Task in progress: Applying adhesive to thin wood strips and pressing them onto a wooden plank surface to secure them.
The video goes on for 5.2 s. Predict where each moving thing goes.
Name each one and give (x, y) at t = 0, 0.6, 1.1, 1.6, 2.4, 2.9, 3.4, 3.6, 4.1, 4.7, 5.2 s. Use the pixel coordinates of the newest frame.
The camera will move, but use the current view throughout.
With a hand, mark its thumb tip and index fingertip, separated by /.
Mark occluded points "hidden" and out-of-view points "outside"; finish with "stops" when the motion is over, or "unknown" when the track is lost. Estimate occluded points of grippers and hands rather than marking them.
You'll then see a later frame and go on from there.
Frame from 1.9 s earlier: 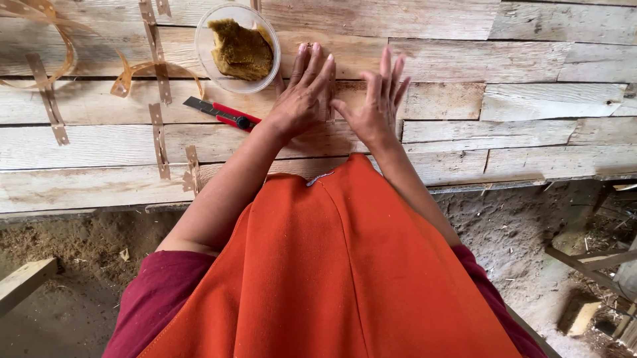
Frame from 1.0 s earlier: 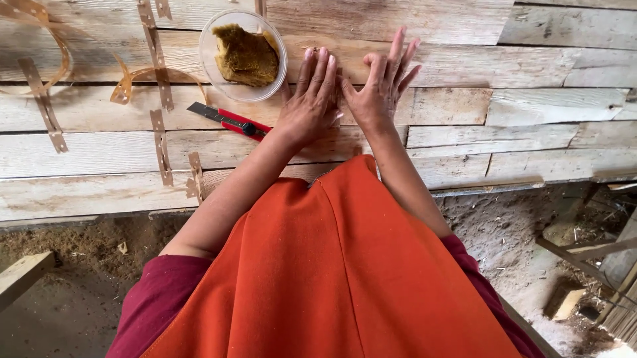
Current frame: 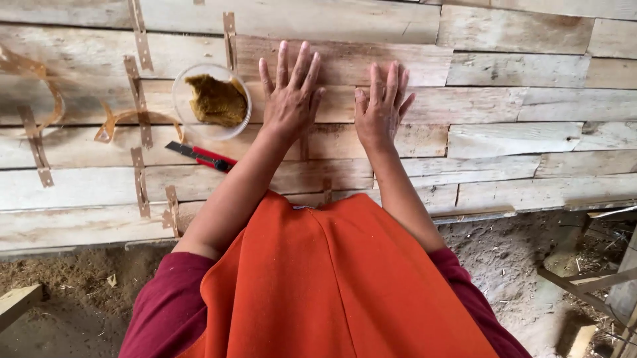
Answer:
long tangled perforated brown tape: (42, 89) (42, 89) (42, 89) (42, 89) (42, 89) (42, 89) (37, 84) (36, 56) outside outside outside
left hand: (324, 89)/(316, 53) (330, 74)/(322, 37) (332, 70)/(324, 35) (329, 71)/(324, 36) (332, 75)/(322, 37) (311, 130)/(321, 104) (100, 167)/(93, 156) (40, 158)/(4, 133) (1, 126)/(17, 130) outside/(8, 130) (4, 146)/outside
right hand: (357, 91)/(374, 65) (359, 34)/(366, 25) (353, 32)/(360, 15) (360, 73)/(363, 42) (354, 111)/(359, 73) (321, 98)/(315, 86) (104, 134)/(97, 122) (85, 107)/(80, 100) (84, 49)/(16, 2) (155, 41)/outside outside

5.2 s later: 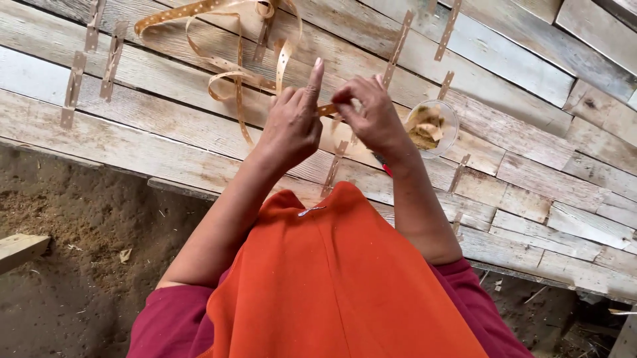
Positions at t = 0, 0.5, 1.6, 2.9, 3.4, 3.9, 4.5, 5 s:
long tangled perforated brown tape: (244, 65) (249, 51) (251, 109) stops
shorter strip of perforated brown tape: hidden (376, 122) (420, 123) (440, 144) (466, 183) (499, 192) (508, 195) (496, 187)
left hand: (315, 116)/(318, 65) (289, 78)/(299, 64) (428, 137)/(423, 154) (465, 166)/(448, 183) (468, 201)/(469, 178) (520, 161)/(511, 167) (519, 157)/(522, 154) (503, 144)/(501, 142)
right hand: (335, 107)/(336, 106) (379, 98)/(375, 98) (467, 143)/(465, 130) (414, 149)/(426, 118) (489, 149)/(483, 143) (495, 193)/(491, 198) (506, 201)/(501, 204) (503, 189)/(496, 191)

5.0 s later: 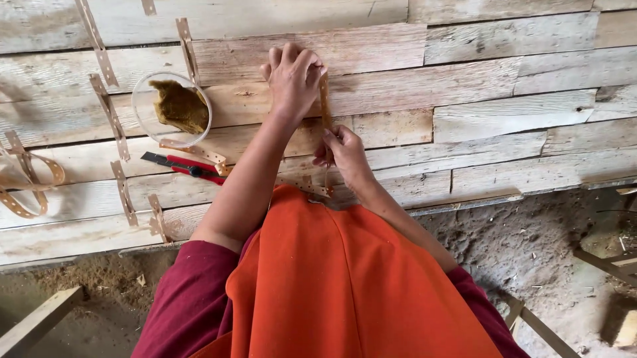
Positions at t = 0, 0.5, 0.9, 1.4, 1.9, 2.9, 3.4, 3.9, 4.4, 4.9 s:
shorter strip of perforated brown tape: (326, 129) (326, 129) (327, 137) (327, 144) (326, 156) (299, 150) (316, 156) (343, 160) (325, 174) (228, 165)
left hand: (321, 67)/(314, 67) (329, 80)/(332, 62) (329, 92)/(331, 66) (330, 104)/(329, 63) (338, 125)/(331, 65) (330, 130)/(321, 60) (338, 130)/(323, 60) (334, 114)/(329, 64) (337, 163)/(333, 109) (221, 171)/(233, 177)
right hand: (323, 133)/(322, 137) (322, 133)/(319, 134) (323, 131)/(323, 139) (321, 131)/(323, 143) (324, 135)/(322, 139) (321, 83)/(355, 71) (320, 65)/(355, 47) (324, 118)/(362, 95) (334, 141)/(326, 134) (308, 118)/(310, 101)

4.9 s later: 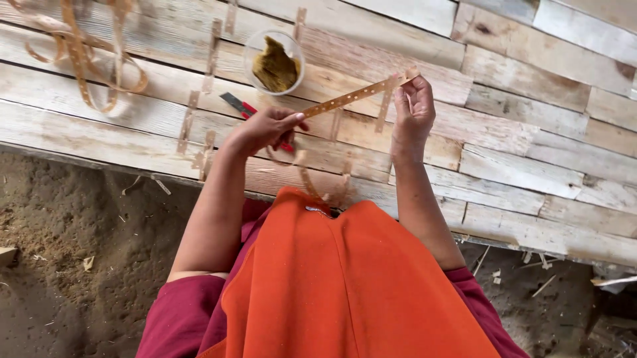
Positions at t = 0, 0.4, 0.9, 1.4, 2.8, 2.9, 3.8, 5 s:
shorter strip of perforated brown tape: (314, 111) (266, 72) (254, 56) (222, 66) (457, 17) (448, 22) outside outside
left hand: (301, 118)/(304, 129) (244, 81)/(247, 94) (251, 62)/(248, 79) (198, 18)/(199, 41) (414, 26)/outside outside outside outside
right hand: (399, 88)/(407, 75) (370, 64)/(371, 43) (238, 82)/(249, 42) (246, 98)/(260, 56) outside outside outside outside

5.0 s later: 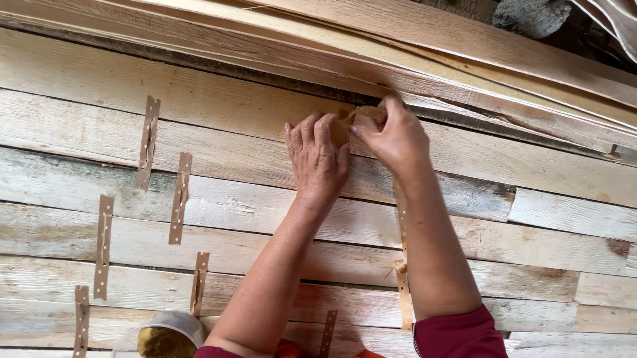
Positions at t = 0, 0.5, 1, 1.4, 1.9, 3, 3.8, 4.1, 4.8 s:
shorter strip of perforated brown tape: (402, 224) (401, 228) (404, 222) (404, 221) (395, 257) (385, 256) (414, 221) (408, 219) (406, 209)
left hand: (349, 152)/(334, 116) (353, 154)/(339, 115) (354, 151)/(348, 127) (351, 150)/(353, 125) (361, 152)/(363, 120) (358, 145)/(356, 116) (401, 160)/(390, 100) (407, 158)/(377, 90) (384, 142)/(336, 76)
right hand: (355, 133)/(375, 120) (356, 139)/(380, 117) (371, 130)/(375, 134) (373, 124)/(381, 129) (378, 123)/(378, 128) (374, 119)/(399, 119) (452, 122)/(411, 126) (460, 129)/(411, 144) (392, 148)/(384, 149)

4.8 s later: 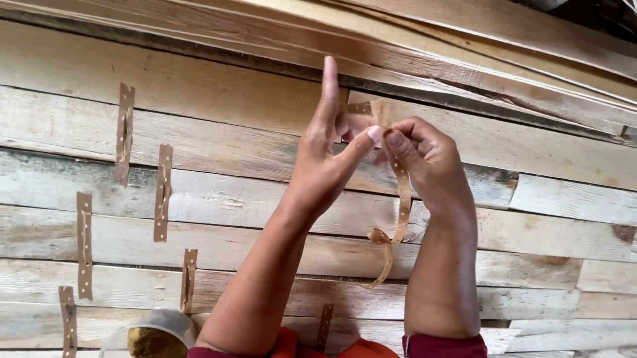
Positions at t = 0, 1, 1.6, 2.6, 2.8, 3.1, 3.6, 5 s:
shorter strip of perforated brown tape: (403, 204) (405, 210) (406, 214) (402, 215) (388, 249) outside outside outside
left hand: (378, 132)/(324, 59) (359, 146)/(360, 111) (364, 149)/(368, 112) (353, 161)/(353, 94) (401, 229)/(395, 149) outside outside outside
right hand: (387, 138)/(380, 139) (366, 128)/(366, 128) (392, 118)/(391, 122) (396, 129)/(402, 117) (422, 205)/(425, 179) outside outside outside

